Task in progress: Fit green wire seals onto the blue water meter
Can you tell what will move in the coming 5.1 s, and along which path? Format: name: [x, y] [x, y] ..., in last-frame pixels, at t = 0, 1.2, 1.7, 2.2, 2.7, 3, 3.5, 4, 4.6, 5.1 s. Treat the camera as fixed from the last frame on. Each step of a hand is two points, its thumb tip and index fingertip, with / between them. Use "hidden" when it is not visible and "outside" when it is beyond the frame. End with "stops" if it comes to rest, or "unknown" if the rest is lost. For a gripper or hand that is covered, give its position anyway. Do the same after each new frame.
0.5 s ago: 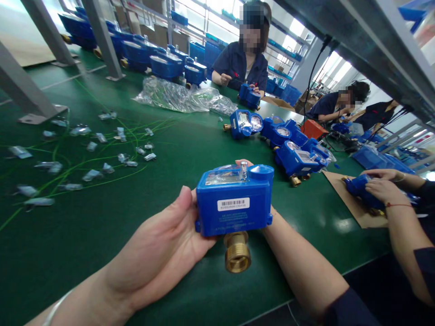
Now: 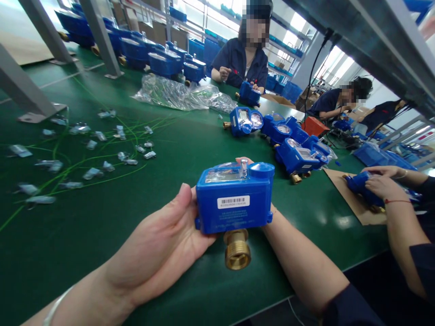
blue water meter with brass fitting: [235, 201] [211, 194] stops
green wire seal with clear plastic tag: hidden hidden [205, 288] [253, 265] [282, 251] [277, 252] [267, 253] [256, 254] [250, 240] [245, 241]
left hand: [192, 185]/[228, 180] [15, 172]/[3, 184] [209, 302]/[219, 304] [197, 252]/[185, 233] [224, 242]/[225, 237] [227, 242]/[227, 244] [206, 270]/[209, 279] [226, 259]/[220, 285] [216, 263]/[228, 252] [223, 250]/[221, 267]
right hand: [242, 165]/[237, 160] [261, 243]/[263, 216] [217, 284]/[202, 281] [278, 251]/[270, 250] [269, 244]/[264, 240] [261, 242]/[256, 240] [249, 247]/[239, 233] [249, 265]/[250, 252] [256, 248]/[256, 238] [251, 253]/[256, 234]

